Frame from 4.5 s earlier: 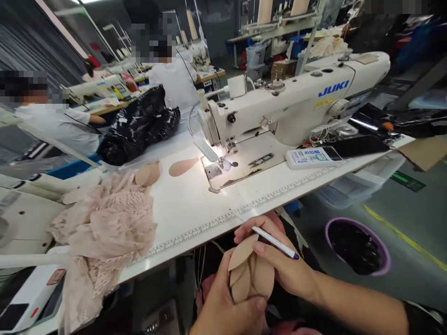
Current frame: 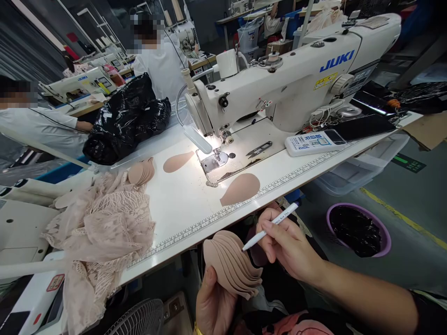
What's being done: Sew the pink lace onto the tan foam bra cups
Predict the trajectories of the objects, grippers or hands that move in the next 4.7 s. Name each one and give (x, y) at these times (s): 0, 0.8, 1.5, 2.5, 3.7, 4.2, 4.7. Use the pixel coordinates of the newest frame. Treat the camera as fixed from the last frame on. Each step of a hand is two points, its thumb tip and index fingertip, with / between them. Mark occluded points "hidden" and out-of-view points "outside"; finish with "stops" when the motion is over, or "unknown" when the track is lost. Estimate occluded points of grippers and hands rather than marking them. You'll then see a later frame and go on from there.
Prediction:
white marking pen: (270, 227) (267, 232) (264, 236) (263, 240) (257, 239) (261, 212) (261, 218)
stack of tan foam cups: (232, 264) (231, 264) (230, 263) (229, 262) (216, 250) (217, 259) (219, 258)
left hand: (206, 264)/(212, 241) (216, 265)/(213, 236) (216, 264)/(216, 234) (217, 262)/(219, 236) (195, 256)/(201, 235) (203, 274)/(201, 241) (205, 270)/(204, 240)
right hand: (264, 219)/(264, 234) (258, 227)/(258, 243) (257, 231)/(256, 246) (255, 236)/(253, 250) (240, 256)/(238, 223) (253, 209)/(249, 220) (254, 212)/(252, 226)

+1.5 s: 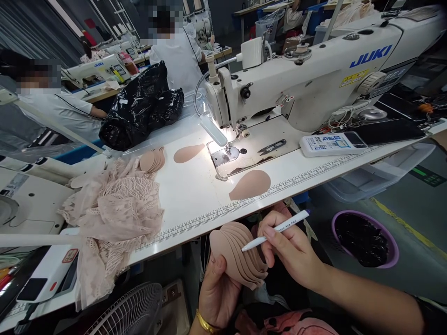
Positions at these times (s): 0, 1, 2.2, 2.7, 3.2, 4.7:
white marking pen: (275, 231) (274, 235) (269, 233) (272, 208) (274, 213) (273, 222)
stack of tan foam cups: (237, 254) (237, 253) (227, 239) (221, 250) (224, 249) (226, 247)
left hand: (222, 254)/(222, 226) (224, 252)/(226, 227) (202, 244)/(210, 225) (208, 263)/(207, 231) (210, 259)/(209, 231) (216, 255)/(213, 224)
right hand: (268, 226)/(265, 240) (266, 231)/(263, 243) (250, 247)/(250, 216) (265, 203)/(259, 214) (267, 206)/(263, 221) (264, 218)/(261, 233)

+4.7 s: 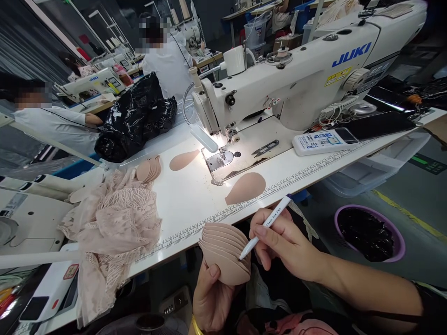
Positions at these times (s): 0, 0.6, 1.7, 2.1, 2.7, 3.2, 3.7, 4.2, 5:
white marking pen: (265, 227) (268, 226) (258, 190) (247, 193) (257, 195) (268, 196) (259, 193) (258, 219) (255, 193)
stack of tan foam cups: (225, 253) (226, 252) (176, 156) (180, 159) stops
single tan foam cup: (246, 188) (246, 188) (238, 192) (233, 207) (228, 224) (228, 236) (232, 244) (234, 240) (238, 244)
left hand: (214, 263)/(211, 230) (216, 261)/(213, 230) (181, 150)/(178, 151) (198, 176)/(207, 192) (221, 235)/(222, 213) (225, 228)/(219, 222) (238, 231)/(228, 229) (248, 233)/(230, 226) (231, 233)/(231, 241)
right hand: (256, 224)/(256, 238) (259, 223)/(257, 238) (251, 195)/(239, 182) (245, 210)/(231, 197) unknown

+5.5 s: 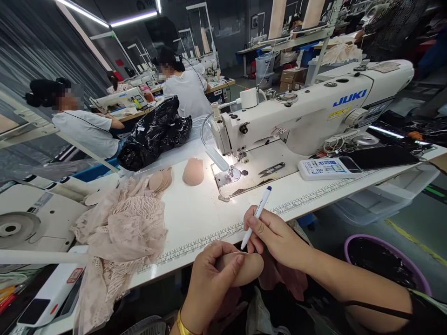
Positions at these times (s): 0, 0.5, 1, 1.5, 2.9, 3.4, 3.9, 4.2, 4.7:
white marking pen: (256, 217) (272, 207) (315, 178) (344, 175) (287, 161) stops
single tan foam cup: (243, 268) (209, 232) (163, 182) stops
black thread snips: (272, 169) (272, 169) (272, 169) (272, 169) (272, 169) (265, 181) (256, 197) (233, 207) (255, 187)
pink lace piece: hidden hidden hidden hidden (134, 228) (112, 230) (127, 243) (206, 230) (214, 207)
left hand: (241, 254)/(239, 261) (204, 219)/(204, 225) (264, 179)/(266, 183) (285, 134)/(280, 134) (150, 201)/(147, 198) (75, 199)/(66, 200) (154, 187)/(153, 179) (226, 213)/(222, 193) (156, 195)/(153, 177)
right hand: (248, 215)/(249, 230) (265, 204)/(259, 219) (307, 170)/(292, 179) (329, 167)/(317, 167) (273, 174)/(267, 168) unknown

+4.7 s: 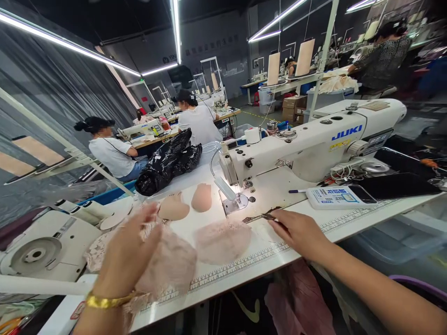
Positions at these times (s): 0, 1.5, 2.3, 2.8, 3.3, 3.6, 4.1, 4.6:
single tan foam cup: (174, 207) (173, 210) (224, 225) (230, 269) (216, 224) (231, 224) (236, 221) (238, 220)
black thread snips: (265, 218) (277, 195) stops
pink lace piece: (223, 242) (239, 251) (239, 258) (246, 284) (220, 231) (203, 225) (208, 222) (212, 219)
left hand: (168, 228)/(167, 209) (191, 206)/(187, 199) (213, 229)/(206, 233) (242, 287)/(241, 219) (210, 229)/(209, 236) (231, 238)/(228, 238) (236, 219)/(236, 224) (237, 216)/(241, 218)
right hand: (272, 221)/(270, 221) (236, 216)/(242, 225) (246, 203)/(240, 215) (239, 255)/(233, 259) (232, 221)/(225, 231) (237, 226)/(235, 235) (250, 214)/(244, 220) (251, 215)/(246, 222)

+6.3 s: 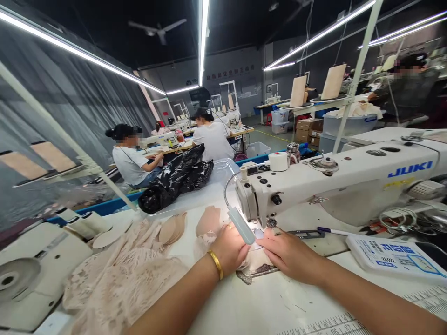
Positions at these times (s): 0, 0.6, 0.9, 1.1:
single tan foam cup: (253, 251) (241, 269) (239, 314) outside
pink lace piece: (241, 256) (225, 272) (227, 298) (246, 329)
left hand: (249, 244)/(250, 247) (261, 318)/(264, 300) (221, 305)/(234, 292) (233, 320)/(248, 290)
right hand: (267, 248)/(261, 254) (246, 265)/(244, 246) outside/(247, 279) unknown

